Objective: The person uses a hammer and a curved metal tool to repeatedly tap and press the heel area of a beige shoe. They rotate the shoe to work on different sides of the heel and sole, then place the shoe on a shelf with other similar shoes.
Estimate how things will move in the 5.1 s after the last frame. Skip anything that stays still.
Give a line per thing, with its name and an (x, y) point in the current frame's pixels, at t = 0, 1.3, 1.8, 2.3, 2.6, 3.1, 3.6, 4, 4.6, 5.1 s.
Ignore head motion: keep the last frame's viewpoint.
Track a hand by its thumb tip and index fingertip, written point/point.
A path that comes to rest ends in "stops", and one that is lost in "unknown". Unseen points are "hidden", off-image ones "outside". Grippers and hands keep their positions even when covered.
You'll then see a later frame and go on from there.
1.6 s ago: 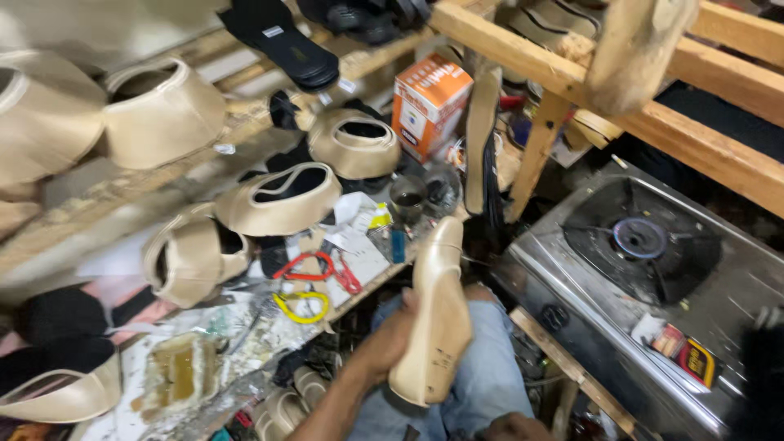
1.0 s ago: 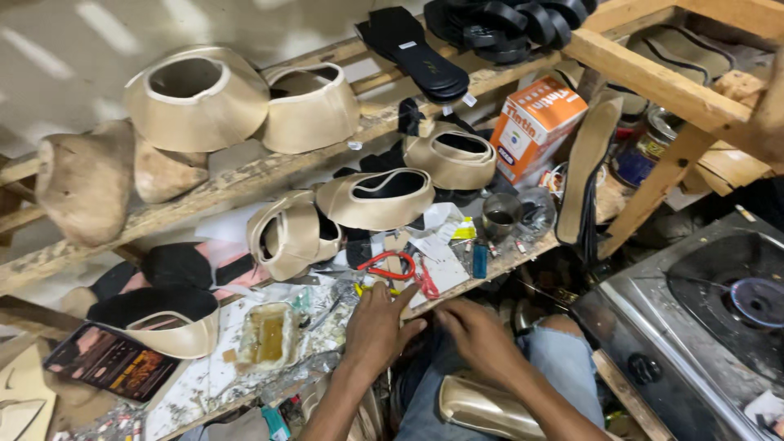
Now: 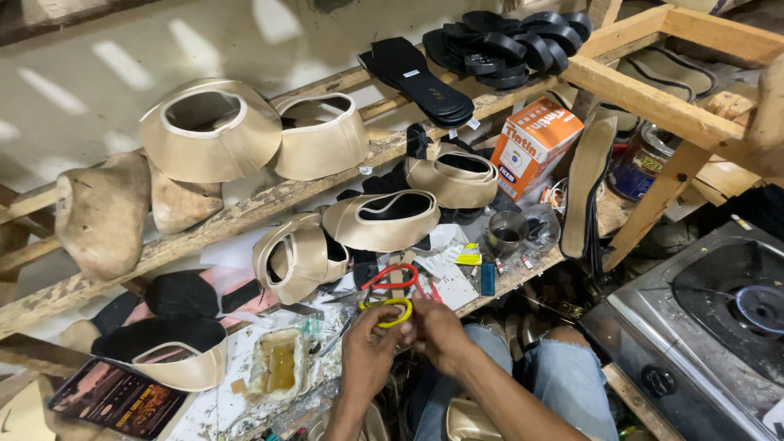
beige shoe on a last: (480, 423) (480, 423) (480, 423) (570, 414) (564, 407) (551, 407) (557, 394) (556, 391) (568, 400) (566, 403)
flat tan shank strip: hidden (421, 300) (481, 323) (674, 305) (542, 404) (537, 405) (540, 382) (536, 378) (540, 384) hidden
hammer: hidden hidden hidden outside outside outside outside (568, 417) (630, 429) outside
yellow-handled scissors: (382, 312) (363, 313) stops
left hand: (404, 326)/(398, 311) (419, 300)/(426, 306) (457, 311)/(458, 301) (501, 408)/(499, 369) (513, 420)/(503, 362) (508, 386)/(496, 366) (492, 363)/(486, 348) (493, 360)/(486, 346) (499, 369)/(500, 348) (540, 398)/(533, 356)
right hand: (411, 301)/(400, 312) (448, 319)/(445, 324) (527, 355)/(513, 347) (706, 364)/(689, 360) (593, 431)/(577, 419) (567, 420)/(586, 413) outside (573, 433)/outside outside outside

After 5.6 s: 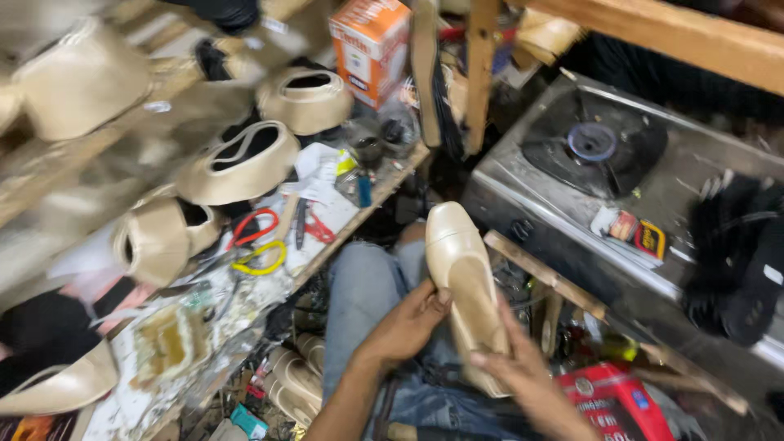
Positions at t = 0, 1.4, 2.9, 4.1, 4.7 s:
beige shoe on a last: (468, 294) outside outside hidden hidden
wooden shoe last with insole: hidden hidden outside (585, 117) (532, 185)
left hand: (436, 285)/(446, 271) outside outside (431, 292)/(437, 290) (463, 277)/(452, 247)
right hand: (482, 361)/(501, 297) (493, 338)/(490, 326) unknown

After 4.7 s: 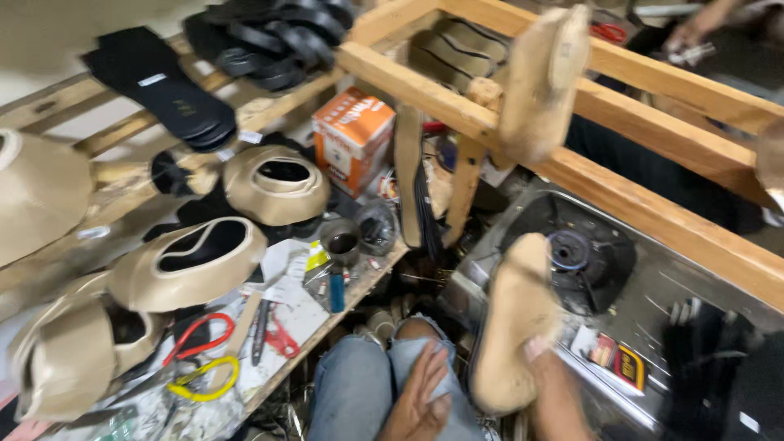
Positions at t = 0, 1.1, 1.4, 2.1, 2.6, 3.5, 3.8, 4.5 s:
wooden shoe last with insole: (517, 325) outside stops
beige shoe upper with black lining: (277, 183) (277, 183) (259, 188) (293, 167) (266, 191) (205, 206) stops
wide beige shoe upper: (34, 196) (34, 196) (34, 196) (34, 196) (34, 196) (4, 245) (54, 255) outside
smaller beige shoe upper: outside outside outside outside outside outside outside (27, 161)
left hand: (436, 392)/(424, 349) (311, 422)/(292, 366) (249, 344)/(250, 321) (220, 262)/(196, 247) (163, 283)/(98, 246) (31, 418)/(23, 440) (41, 427)/outside outside
right hand: (529, 328)/(514, 321) (418, 341)/(423, 322) (263, 223)/(252, 176) (268, 178)/(287, 156) (275, 188)/(272, 151) (71, 227)/(28, 130) (65, 189)/(37, 113) (197, 220)/(183, 196)

